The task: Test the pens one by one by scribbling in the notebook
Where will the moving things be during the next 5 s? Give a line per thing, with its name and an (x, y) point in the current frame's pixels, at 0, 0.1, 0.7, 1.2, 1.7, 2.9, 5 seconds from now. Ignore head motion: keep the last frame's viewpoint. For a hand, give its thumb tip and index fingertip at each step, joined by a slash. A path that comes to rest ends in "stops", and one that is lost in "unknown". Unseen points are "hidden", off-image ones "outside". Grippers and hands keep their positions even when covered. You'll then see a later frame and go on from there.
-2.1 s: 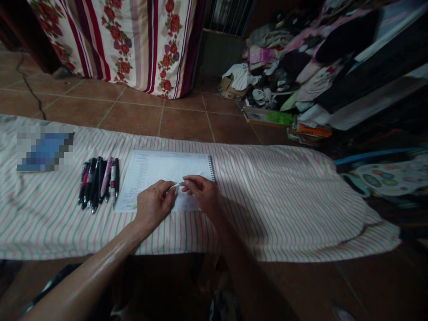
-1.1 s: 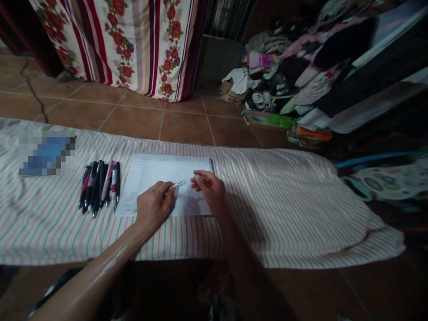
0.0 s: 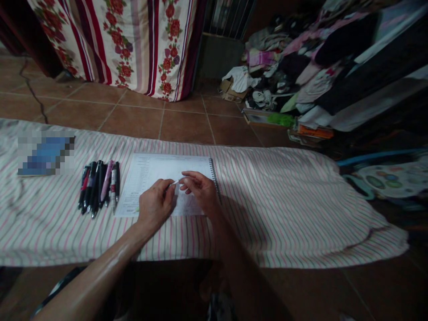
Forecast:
right hand: (185, 178)/(182, 174) (185, 178)/(182, 174) (186, 178)/(183, 172) (192, 175)/(189, 170) (209, 178)/(201, 172) (200, 177)/(198, 173) unknown

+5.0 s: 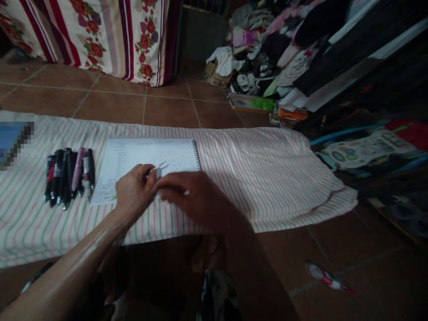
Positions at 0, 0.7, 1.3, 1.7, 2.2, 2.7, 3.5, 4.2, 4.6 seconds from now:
small white pen tip cone: hidden hidden (175, 158) (174, 157) (171, 159) (169, 161) (166, 163) stops

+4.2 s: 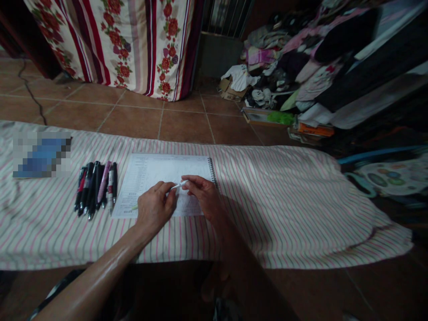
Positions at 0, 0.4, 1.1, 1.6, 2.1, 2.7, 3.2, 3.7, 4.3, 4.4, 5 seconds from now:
right hand: (185, 182)/(182, 179) (185, 183)/(182, 179) (184, 187)/(182, 182) (183, 189)/(180, 185) (184, 190)/(180, 188) (184, 190)/(181, 187) (183, 191)/(179, 189) (183, 191)/(180, 188) (181, 191)/(177, 188) stops

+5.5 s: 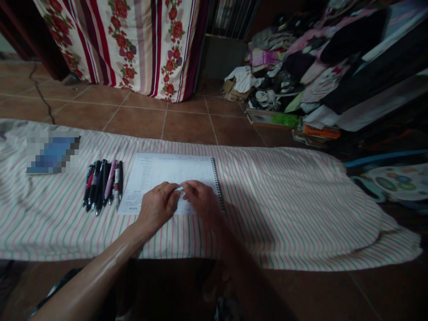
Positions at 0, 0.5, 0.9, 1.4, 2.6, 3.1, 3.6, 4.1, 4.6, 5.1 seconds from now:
right hand: (183, 184)/(182, 189) (185, 188)/(180, 186) (187, 184)/(185, 187) (189, 184)/(185, 179) (188, 184)/(184, 181) (187, 182)/(185, 186) (187, 184)/(183, 180) stops

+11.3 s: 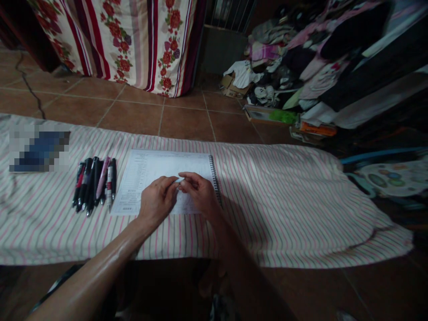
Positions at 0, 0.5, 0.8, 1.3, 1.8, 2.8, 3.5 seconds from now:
light blue patterned pen: (179, 180) (179, 181) (182, 179) (191, 174) (186, 176) (183, 179) (184, 179)
right hand: (181, 182)/(178, 176) (183, 180)/(180, 177) (189, 175)/(187, 173) (210, 165)/(209, 165) (194, 169)/(191, 168) (193, 169)/(190, 169) (195, 167)/(192, 166)

